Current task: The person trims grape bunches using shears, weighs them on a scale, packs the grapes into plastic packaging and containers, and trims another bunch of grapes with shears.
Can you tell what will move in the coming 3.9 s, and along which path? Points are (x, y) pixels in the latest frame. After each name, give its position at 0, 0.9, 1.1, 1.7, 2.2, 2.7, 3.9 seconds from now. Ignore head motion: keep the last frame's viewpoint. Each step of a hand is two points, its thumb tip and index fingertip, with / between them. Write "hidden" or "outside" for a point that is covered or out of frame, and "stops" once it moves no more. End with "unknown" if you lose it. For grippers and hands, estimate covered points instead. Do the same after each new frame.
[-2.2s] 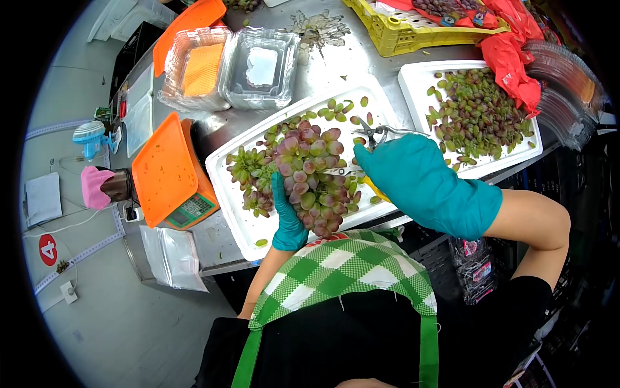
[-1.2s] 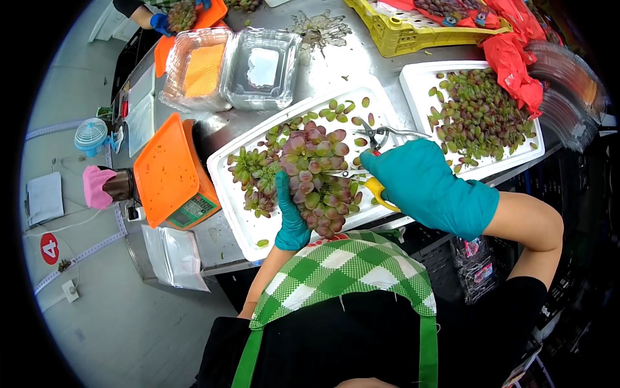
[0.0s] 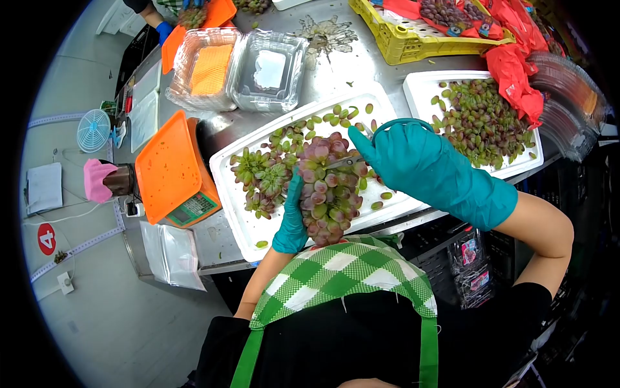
yellow-handled shears: (362, 159) (375, 164) (371, 161) (382, 167) (381, 177) (381, 182) (383, 187)
right hand: (388, 144)/(361, 124) (402, 151)/(371, 130) (401, 149)/(368, 128) (411, 155)/(392, 136) (407, 164)/(388, 144) (395, 189)/(384, 164) (408, 189)/(394, 169)

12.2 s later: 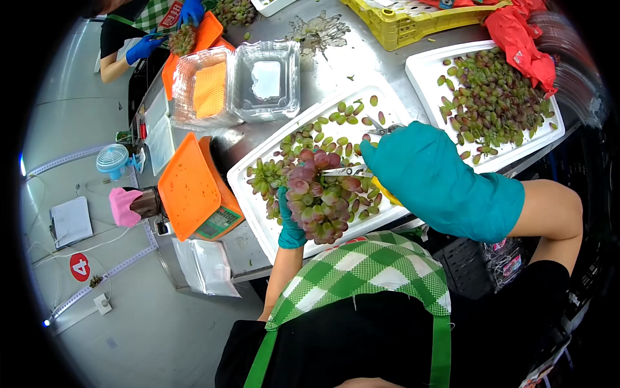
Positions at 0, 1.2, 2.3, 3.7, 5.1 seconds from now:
large red-green grape bunch: hidden hidden (307, 185) (297, 171) (302, 157)
yellow-handled shears: (365, 174) (348, 169) (362, 141) (364, 205) (370, 171)
right hand: (397, 167)/(376, 143) (390, 156)/(387, 154) (368, 155)/(362, 132) (371, 217)/(364, 187) (357, 190)/(361, 156)

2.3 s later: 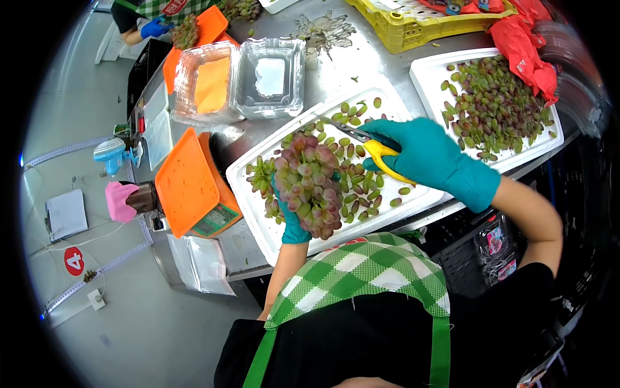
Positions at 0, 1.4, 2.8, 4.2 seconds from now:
large red-green grape bunch: (309, 184) (300, 170) (305, 156) (309, 155)
yellow-handled shears: (369, 143) (367, 206) (374, 173) (347, 186)
left hand: (291, 174)/(307, 155) (261, 180)/(277, 155) (283, 151)/(299, 128) (283, 153)/(301, 129)
right hand: (375, 157)/(369, 134) (374, 219)/(368, 189) (361, 191)/(365, 157) (339, 195)/(352, 148)

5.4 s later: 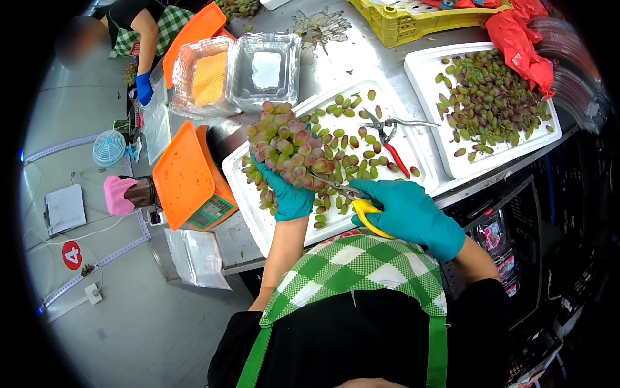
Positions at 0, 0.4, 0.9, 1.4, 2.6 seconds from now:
right hand: (358, 217)/(357, 184) (358, 212)/(360, 188) (348, 212)/(353, 178) (349, 214)/(352, 181) (348, 216)/(346, 213)

